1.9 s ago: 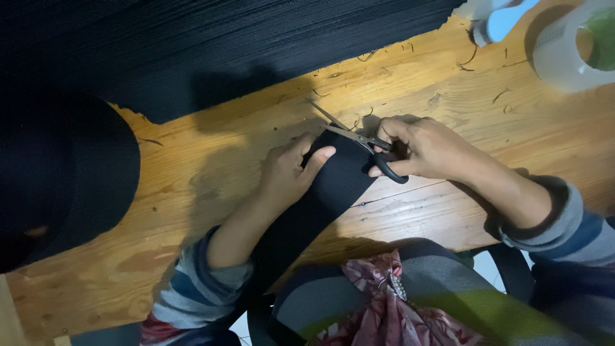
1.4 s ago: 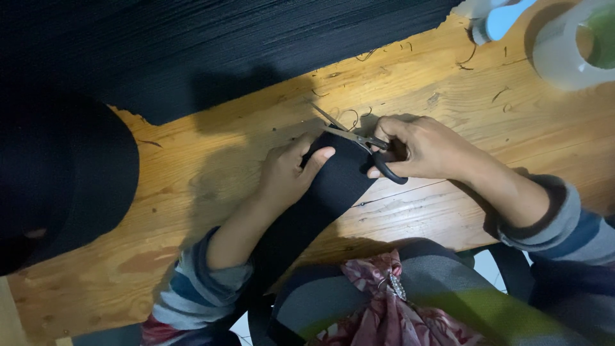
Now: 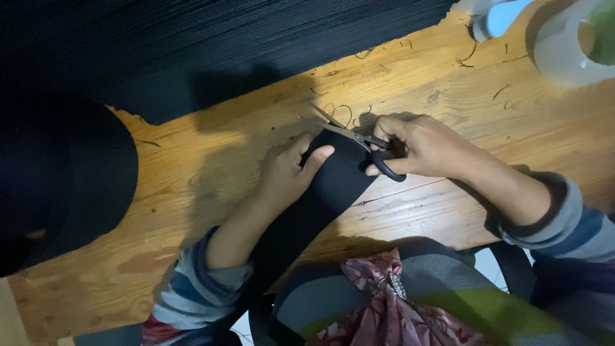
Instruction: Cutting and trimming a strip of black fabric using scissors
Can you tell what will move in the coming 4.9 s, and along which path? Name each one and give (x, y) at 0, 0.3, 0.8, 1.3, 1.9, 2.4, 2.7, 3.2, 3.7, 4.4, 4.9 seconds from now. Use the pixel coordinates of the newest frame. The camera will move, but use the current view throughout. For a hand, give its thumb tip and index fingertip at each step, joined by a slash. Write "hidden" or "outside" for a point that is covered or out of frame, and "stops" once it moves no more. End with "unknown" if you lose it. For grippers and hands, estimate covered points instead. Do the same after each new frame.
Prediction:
black-handled scissors: (360, 138) (360, 138) (361, 138) (361, 138) (361, 139) (364, 140) (365, 140) (366, 138) (367, 139) (367, 138) (376, 119)
left hand: (328, 146)/(312, 156) (327, 146)/(314, 151) (329, 149)/(319, 148) (329, 147)/(321, 148) (331, 151)/(322, 149) (333, 149)/(319, 148) (335, 152)/(328, 127) (336, 154)/(328, 145) (340, 153)/(334, 133) (338, 155)/(331, 137) (332, 152)/(322, 142)
right hand: (372, 178)/(386, 150) (373, 174)/(386, 149) (373, 175)/(385, 149) (372, 176)/(386, 149) (373, 176)/(389, 149) (375, 173)/(387, 147) (373, 172)/(389, 149) (374, 169)/(391, 149) (373, 167)/(390, 148) (373, 165)/(389, 147) (383, 152)/(395, 141)

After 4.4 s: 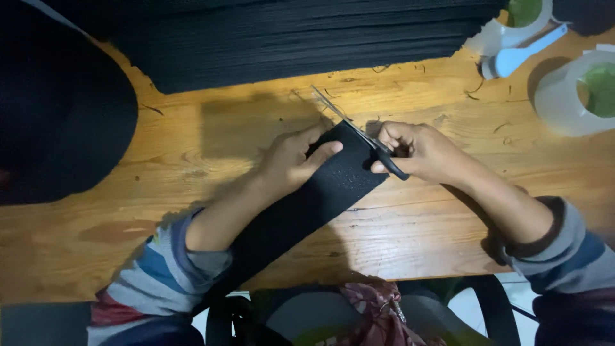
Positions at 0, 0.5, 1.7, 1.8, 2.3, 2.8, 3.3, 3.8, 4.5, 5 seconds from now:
black-handled scissors: (371, 142) (382, 127) (393, 129) (391, 132) (409, 105) (403, 100) (383, 126) (385, 131) (392, 156) (387, 158)
black fabric strip: (293, 211) (296, 211) (302, 205) (300, 205) (303, 206) (302, 210) (282, 184) stops
left hand: (342, 145)/(337, 131) (336, 145)/(327, 137) (336, 144)/(332, 129) (337, 145)/(335, 135) (336, 143)/(332, 137) (337, 146)/(332, 142) (303, 112)/(299, 125) (303, 121)/(296, 130) (302, 121)/(296, 128) (303, 121)/(292, 131)
right hand: (372, 169)/(390, 155) (384, 159)/(396, 151) (374, 164)/(380, 145) (374, 164)/(382, 144) (388, 139)/(399, 120) (382, 133)/(397, 115) (376, 160)/(383, 139) (387, 165)/(385, 145) (399, 181)/(401, 180) (392, 185)/(400, 182)

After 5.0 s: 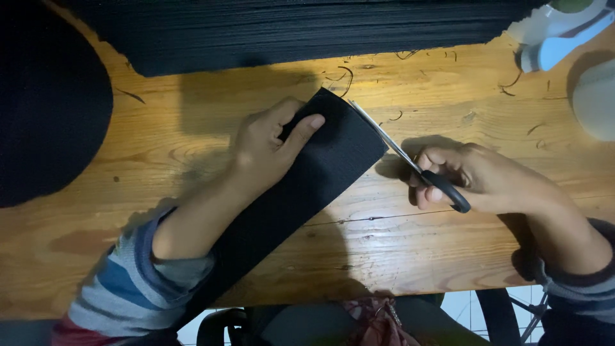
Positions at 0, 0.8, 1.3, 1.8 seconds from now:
left hand: (318, 119)/(303, 130) (319, 120)/(302, 132) (318, 121)/(315, 122) (317, 120)/(315, 120)

